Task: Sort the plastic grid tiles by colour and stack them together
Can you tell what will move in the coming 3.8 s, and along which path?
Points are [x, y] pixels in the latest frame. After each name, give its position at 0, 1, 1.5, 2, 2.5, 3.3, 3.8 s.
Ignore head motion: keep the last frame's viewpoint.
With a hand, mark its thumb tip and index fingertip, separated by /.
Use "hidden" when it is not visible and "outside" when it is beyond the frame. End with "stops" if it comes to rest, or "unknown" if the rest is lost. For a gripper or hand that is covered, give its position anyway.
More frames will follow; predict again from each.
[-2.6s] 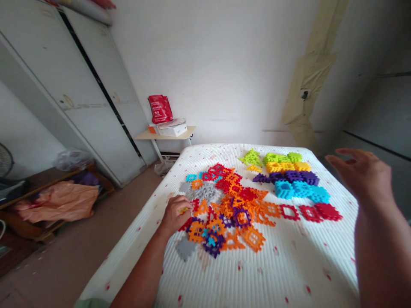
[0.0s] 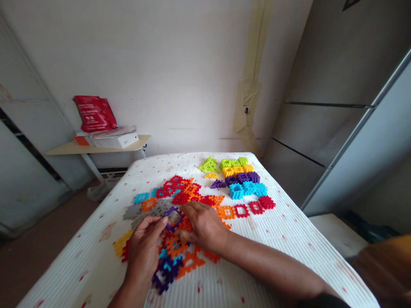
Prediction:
purple square frame tile: [173, 218] [220, 175] [228, 179] [227, 179] hidden hidden hidden
purple square frame tile: [199, 230] [199, 230] [199, 230] [199, 230] [199, 230] [186, 222] [181, 224]
left hand: [166, 218]/[160, 221] [162, 218]/[161, 220] [160, 219]/[161, 221] [160, 220]/[161, 222] [161, 221]/[160, 223] [175, 225]/[176, 223] [169, 227]/[167, 225]
right hand: [176, 234]/[178, 210] [219, 180]/[223, 173] [230, 180]/[234, 176] [229, 181]/[232, 176] [211, 211]/[210, 207] [199, 221]/[196, 221] [196, 223]/[188, 222]

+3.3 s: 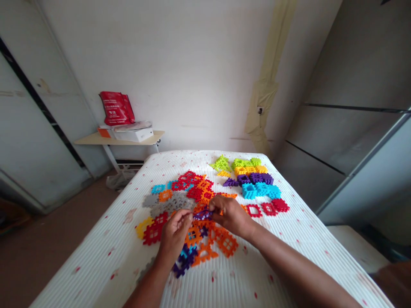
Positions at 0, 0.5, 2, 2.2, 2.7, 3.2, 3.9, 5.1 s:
purple square frame tile: [203, 215] [198, 216] [241, 179] [241, 179] [241, 179] hidden hidden hidden
purple square frame tile: hidden hidden [208, 213] [208, 213] [208, 213] [208, 212] [196, 207] [188, 212]
left hand: [193, 216]/[193, 214] [187, 217]/[185, 215] [182, 213]/[180, 211] [182, 212]/[180, 212] [181, 212]/[180, 211] [187, 215]/[185, 216] [190, 217]/[190, 214] [181, 213]/[179, 211]
right hand: [215, 215]/[213, 215] [212, 217]/[205, 215] [243, 181]/[247, 177] [243, 181]/[247, 177] [242, 178]/[245, 174] [207, 222]/[204, 207] [201, 216]/[200, 200] [190, 223]/[193, 210]

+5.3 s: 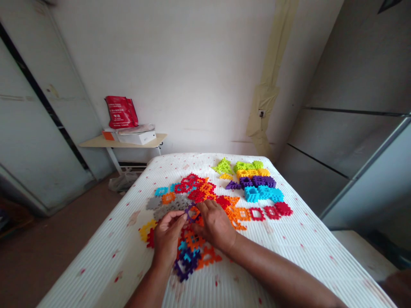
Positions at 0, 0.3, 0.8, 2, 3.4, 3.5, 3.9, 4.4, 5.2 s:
purple square frame tile: [193, 213] [233, 175] [244, 181] hidden hidden hidden hidden hidden hidden
purple square grid tile: [206, 235] [206, 235] [206, 235] [205, 239] [197, 226] [197, 224] [191, 214] [204, 195] [260, 179]
left hand: [186, 215]/[183, 214] [184, 215]/[182, 213] [185, 216]/[183, 214] [175, 214]/[174, 212] [191, 221]/[192, 214] [191, 220]/[190, 217] [184, 216]/[181, 216] [182, 215]/[179, 209] [184, 216]/[180, 211]
right hand: [193, 224]/[196, 213] [232, 181]/[237, 176] [244, 183]/[249, 180] [210, 238]/[207, 236] [200, 217]/[198, 218] [202, 213]/[202, 210] [194, 227]/[198, 213] [210, 204]/[210, 193] [259, 182]/[264, 180]

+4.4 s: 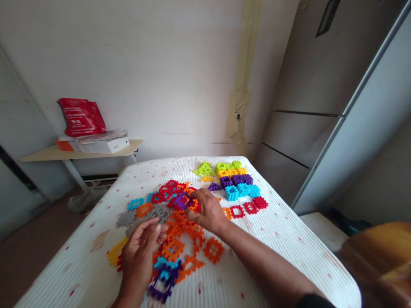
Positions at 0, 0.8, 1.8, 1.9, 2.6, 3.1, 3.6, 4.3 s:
purple square grid tile: [182, 201] [238, 177] hidden hidden hidden hidden hidden hidden
purple square frame tile: [164, 282] [164, 282] [164, 282] [164, 282] [169, 248] [179, 233] [175, 228] [173, 224]
left hand: [158, 226]/[155, 221] [161, 227]/[157, 222] [132, 226]/[132, 223] [131, 226]/[131, 223] [150, 228]/[150, 225] [169, 233]/[168, 229] [165, 231]/[162, 234] [171, 235]/[169, 237]
right hand: [189, 209]/[189, 197] [238, 180]/[242, 178] [188, 233]/[185, 230] [174, 279]/[172, 266] [164, 267]/[164, 246] [174, 221]/[176, 230] [181, 208]/[181, 221] [184, 224]/[176, 218]

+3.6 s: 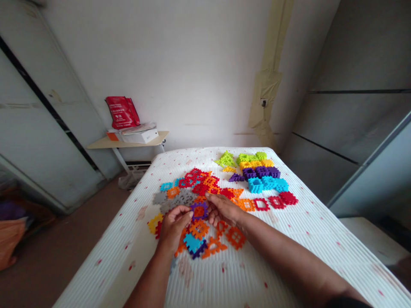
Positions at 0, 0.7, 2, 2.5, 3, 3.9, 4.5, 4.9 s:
purple square frame tile: [200, 211] [198, 208] [191, 203] [196, 202] [235, 167] [247, 172] hidden hidden
light blue square tile: [193, 243] [193, 243] [193, 243] [193, 243] [193, 243] [193, 243] [193, 243] [192, 231]
orange square grid tile: [199, 229] [199, 229] [199, 229] [199, 229] [199, 229] [199, 229] [194, 229] [191, 230]
left hand: [192, 212]/[189, 215] [197, 217]/[194, 218] [190, 210]/[194, 207] [193, 211]/[197, 210] [190, 207]/[193, 201] [192, 208]/[194, 204] [173, 205]/[179, 203] [170, 206]/[175, 204]
right hand: [205, 194]/[206, 206] [208, 209]/[201, 202] [196, 216]/[197, 203] [199, 214]/[200, 202] [237, 175]/[239, 170] [250, 174]/[253, 172] [207, 243]/[200, 239] [193, 257]/[190, 245]

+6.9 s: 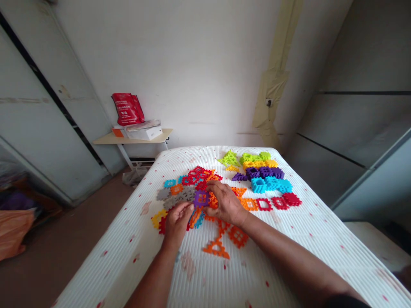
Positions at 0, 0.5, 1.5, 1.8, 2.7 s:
purple square grid tile: [202, 198] [198, 200] [265, 170] [265, 171] hidden
left hand: [193, 206]/[193, 207] [193, 207]/[192, 209] [190, 206]/[192, 205] [190, 206]/[191, 205] [178, 201]/[181, 202]
right hand: [204, 208]/[205, 191] [202, 211]/[201, 195] [267, 172]/[271, 170] [265, 173]/[271, 171] [262, 164]/[264, 160]

